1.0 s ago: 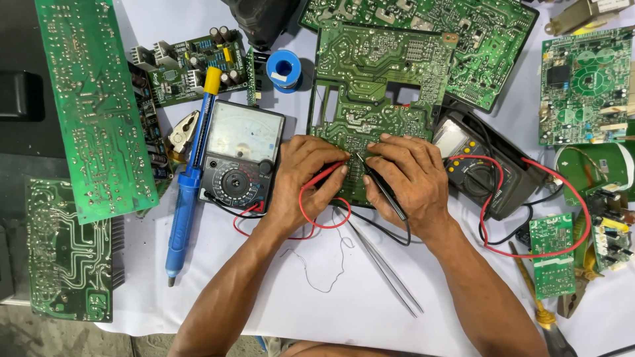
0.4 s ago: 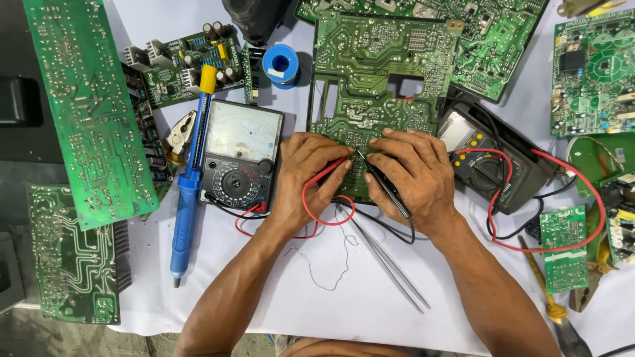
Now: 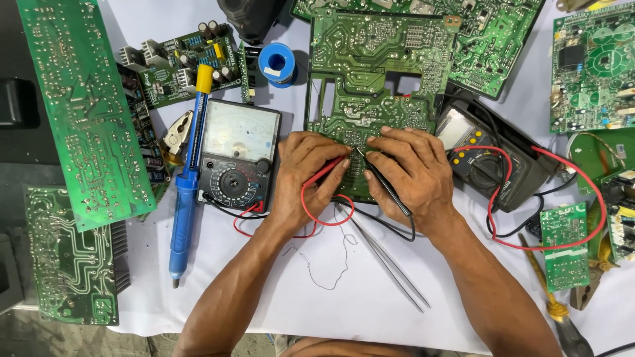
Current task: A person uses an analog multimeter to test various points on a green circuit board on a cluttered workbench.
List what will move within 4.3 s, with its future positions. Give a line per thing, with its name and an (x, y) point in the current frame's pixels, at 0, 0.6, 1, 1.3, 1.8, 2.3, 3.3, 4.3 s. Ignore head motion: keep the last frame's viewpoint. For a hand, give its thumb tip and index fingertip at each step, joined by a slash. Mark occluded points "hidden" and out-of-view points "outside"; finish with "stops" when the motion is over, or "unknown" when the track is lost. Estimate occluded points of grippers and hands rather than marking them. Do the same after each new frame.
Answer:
black multimeter test probe: (386, 185) (375, 193) (377, 187) (376, 186) (377, 186) stops
left hand: (348, 161)/(350, 151) (348, 160)/(349, 151) (343, 162)/(344, 155) (343, 162)/(346, 153) (343, 162)/(346, 152) (345, 161)/(347, 153) (348, 161)/(349, 151) (340, 168)/(342, 163)
right hand: (365, 167)/(368, 157) (358, 172)/(362, 163) (359, 171)/(361, 159) (358, 171)/(360, 159) (358, 172)/(362, 160) (359, 171)/(363, 160) (360, 171)/(362, 158) (358, 176)/(360, 167)

